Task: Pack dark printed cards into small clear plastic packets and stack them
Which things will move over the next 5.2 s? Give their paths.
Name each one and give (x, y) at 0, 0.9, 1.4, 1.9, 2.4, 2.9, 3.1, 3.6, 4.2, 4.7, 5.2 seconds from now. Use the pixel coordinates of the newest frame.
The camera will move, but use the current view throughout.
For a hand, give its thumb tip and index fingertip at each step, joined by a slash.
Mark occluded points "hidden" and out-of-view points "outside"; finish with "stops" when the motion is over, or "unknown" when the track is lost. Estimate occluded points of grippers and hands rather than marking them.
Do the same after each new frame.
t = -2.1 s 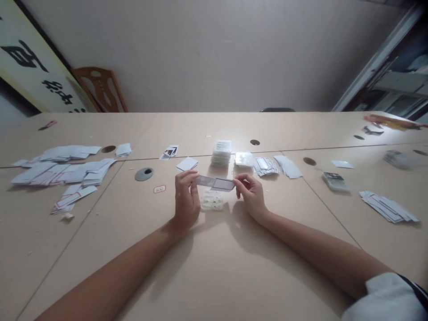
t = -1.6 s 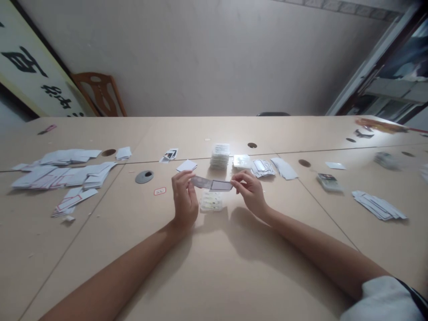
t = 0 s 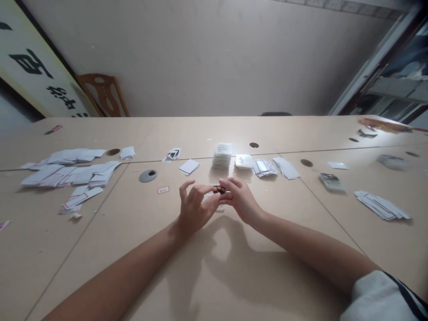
clear plastic packet: (215, 199) (216, 197) (216, 195) (219, 192) (218, 188) (217, 182) (217, 187) stops
dark printed sticker card: (220, 190) (232, 176) (233, 176) (226, 176) (229, 176) (234, 171) (234, 169) (232, 171) (228, 174) (226, 172) (229, 171)
left hand: (216, 194)/(219, 198) (220, 203)/(218, 184) (222, 206)/(221, 182) (210, 193)/(216, 196) (207, 182)/(209, 173) (214, 187)/(213, 178) (216, 191)/(220, 183) (216, 193)/(223, 185) (214, 195)/(220, 189) (216, 190)/(220, 183) (207, 182)/(206, 176)
right hand: (219, 181)/(222, 186) (232, 174)/(233, 174) (232, 175)/(235, 176) (226, 181)/(229, 176) (226, 182)/(232, 174) (225, 183)/(236, 169) (224, 185)/(236, 168) (224, 185)/(234, 170) (221, 188)/(228, 173) (223, 186)/(228, 172) (227, 181)/(232, 170)

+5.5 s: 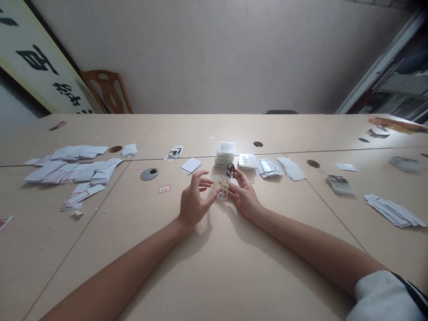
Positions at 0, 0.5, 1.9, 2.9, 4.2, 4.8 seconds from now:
clear plastic packet: (222, 188) (219, 185) (217, 186) (225, 196) stops
dark printed sticker card: (231, 170) (230, 171) (237, 170) (227, 190) stops
left hand: (218, 189)/(209, 174) (219, 188)/(214, 182) (222, 190)/(210, 179) (221, 185)/(219, 186) (222, 187)/(222, 188) (224, 188)/(223, 188)
right hand: (228, 183)/(233, 169) (225, 189)/(232, 170) (231, 181)/(238, 168) (228, 185)/(227, 185) (229, 188)/(234, 190) (228, 188)/(234, 190)

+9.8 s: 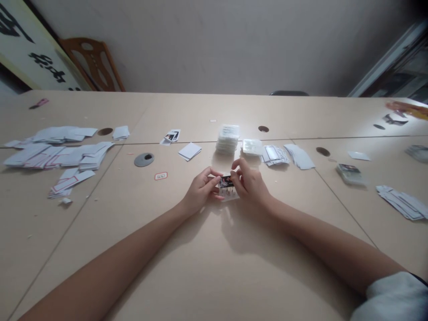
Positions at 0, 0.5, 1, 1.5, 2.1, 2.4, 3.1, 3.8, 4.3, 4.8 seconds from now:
clear plastic packet: (227, 188) (227, 187) (225, 180) (226, 180) (226, 181) (224, 181) (221, 175) (234, 172) (360, 164) (351, 169)
dark printed sticker card: (227, 181) (227, 180) (225, 174) (225, 174) (225, 175) (223, 175) (219, 169) (230, 166) (362, 161) (350, 164)
left hand: (225, 177)/(221, 179) (225, 176)/(219, 178) (220, 171)/(214, 173) (220, 172)/(215, 174) (220, 172)/(215, 174) (218, 171)/(214, 174) (218, 175)/(212, 168) (222, 178)/(214, 166) (191, 164)/(190, 154) (191, 164)/(192, 156)
right hand: (233, 174)/(232, 173) (231, 176)/(233, 172) (230, 172)/(238, 170) (231, 170)/(238, 176) (232, 171)/(240, 176) (232, 169)/(234, 172) (230, 172)/(228, 167) (229, 183)/(234, 159) (348, 167)/(374, 164) (340, 167)/(361, 164)

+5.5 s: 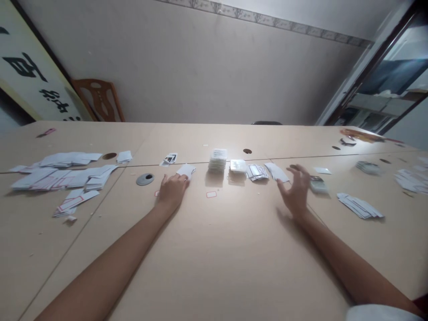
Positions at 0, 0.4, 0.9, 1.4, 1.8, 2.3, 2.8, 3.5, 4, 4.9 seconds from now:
dark printed sticker card: hidden (199, 176) (207, 182) (208, 187) (206, 191) (206, 191) (206, 193) (204, 194) (204, 192) (205, 189)
white backing paper with dark outline: (186, 170) (198, 177) (208, 183) (210, 188) stops
left hand: (188, 180)/(188, 182) (189, 176)/(190, 176) (200, 181)/(198, 181) (208, 189)/(210, 189) (210, 191)/(210, 193) (208, 192)/(209, 195) (206, 194)/(212, 193) (208, 193)/(210, 196) (207, 190)/(209, 193) (200, 186)/(201, 188)
right hand: (279, 178)/(286, 169) (223, 187)/(227, 172) (215, 187)/(214, 185) (213, 190)/(212, 190) (211, 191)/(211, 192) (212, 193)/(214, 194) (211, 192)/(213, 193) (210, 194)/(214, 194) (211, 192)/(214, 193) (214, 192)/(213, 192)

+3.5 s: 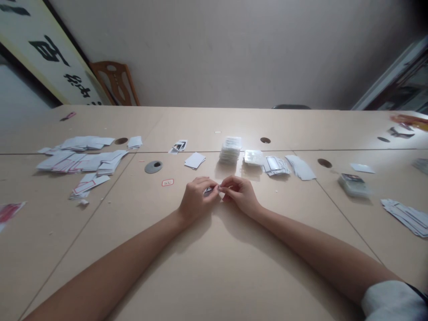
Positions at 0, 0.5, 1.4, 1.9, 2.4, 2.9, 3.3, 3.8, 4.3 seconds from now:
dark printed sticker card: (211, 188) (212, 185) (213, 182) (210, 182) (213, 180) (209, 173) (213, 177) (214, 177) (210, 174)
white backing paper with dark outline: (217, 189) (216, 188) (215, 186) (216, 184) (217, 184) (218, 180) (219, 186) (222, 192) (223, 192)
left hand: (217, 187)/(219, 191) (215, 184)/(217, 187) (208, 178)/(209, 181) (213, 181)/(213, 183) (208, 180)/(210, 179) (204, 173)/(200, 161) (209, 176)/(209, 166) (208, 177)/(209, 167) (205, 174)/(202, 164)
right hand: (219, 189)/(223, 189) (219, 187)/(224, 187) (223, 186)/(222, 185) (223, 186)/(224, 184) (226, 185)/(225, 184) (229, 184)/(229, 183) (228, 177)/(231, 179) (225, 185)/(227, 188) (231, 185)/(232, 187)

